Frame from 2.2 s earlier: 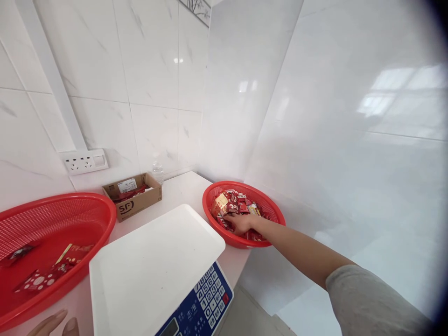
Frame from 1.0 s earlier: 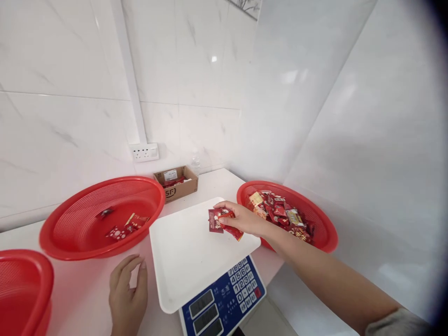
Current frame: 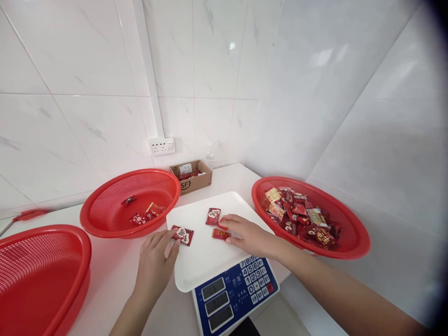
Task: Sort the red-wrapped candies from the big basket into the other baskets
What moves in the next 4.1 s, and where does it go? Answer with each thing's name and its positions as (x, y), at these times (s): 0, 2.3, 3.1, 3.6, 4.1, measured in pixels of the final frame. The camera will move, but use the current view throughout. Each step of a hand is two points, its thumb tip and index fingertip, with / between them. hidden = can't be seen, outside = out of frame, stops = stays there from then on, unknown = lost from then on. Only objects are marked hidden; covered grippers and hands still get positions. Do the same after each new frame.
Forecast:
dark red candy packet with white label: (182, 235) (199, 234) stops
dark red candy packet with white label: hidden hidden hidden (239, 223) (231, 232)
right hand: (229, 242)/(217, 227) (281, 217)/(281, 216) (298, 204)/(298, 203) (247, 211)/(245, 212) (237, 231)/(226, 218)

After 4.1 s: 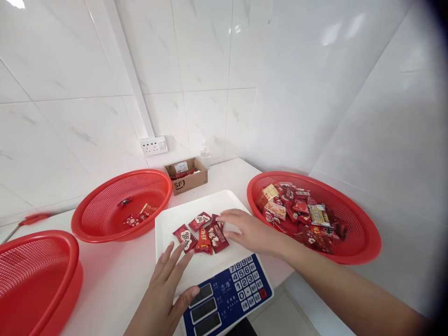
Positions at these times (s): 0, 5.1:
dark red candy packet with white label: (216, 235) (216, 224)
left hand: (190, 282)/(194, 250) (201, 308)/(202, 281)
right hand: (224, 233)/(214, 220) (249, 216)/(246, 218)

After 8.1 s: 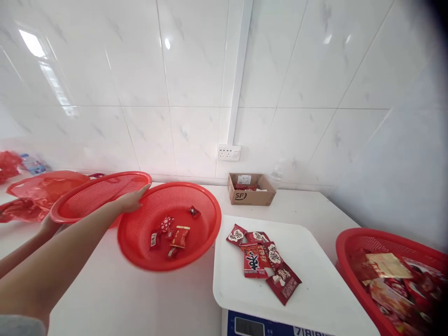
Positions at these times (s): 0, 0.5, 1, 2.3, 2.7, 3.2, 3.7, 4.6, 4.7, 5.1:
left hand: (141, 204)/(149, 186) (128, 213)/(152, 208) (186, 227)/(193, 227) (244, 240)/(244, 224) (242, 240)/(250, 225) (243, 235)/(255, 227) (223, 206)/(231, 201) (233, 226)/(251, 220) (219, 211)/(231, 205) (269, 267)/(282, 255)

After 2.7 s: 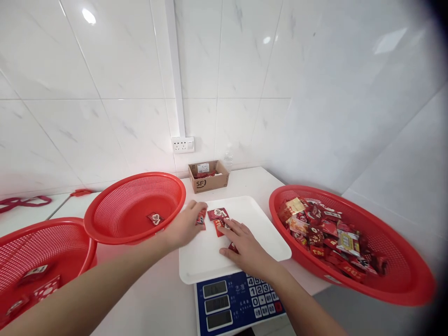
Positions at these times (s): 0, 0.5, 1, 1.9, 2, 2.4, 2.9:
left hand: (201, 223)/(206, 208) (202, 219)/(212, 208) (181, 198)/(189, 192) (193, 214)/(208, 204) (178, 204)/(189, 195) (224, 237)/(233, 224) (172, 194)/(176, 188)
right hand: (221, 250)/(217, 227) (221, 249)/(217, 227) (221, 249)/(218, 227) (242, 247)/(238, 227) stops

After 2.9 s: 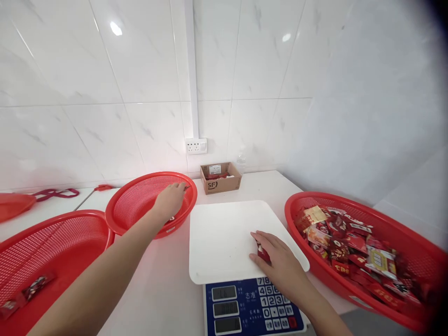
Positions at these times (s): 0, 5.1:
right hand: (254, 253)/(250, 234) (300, 224)/(303, 220)

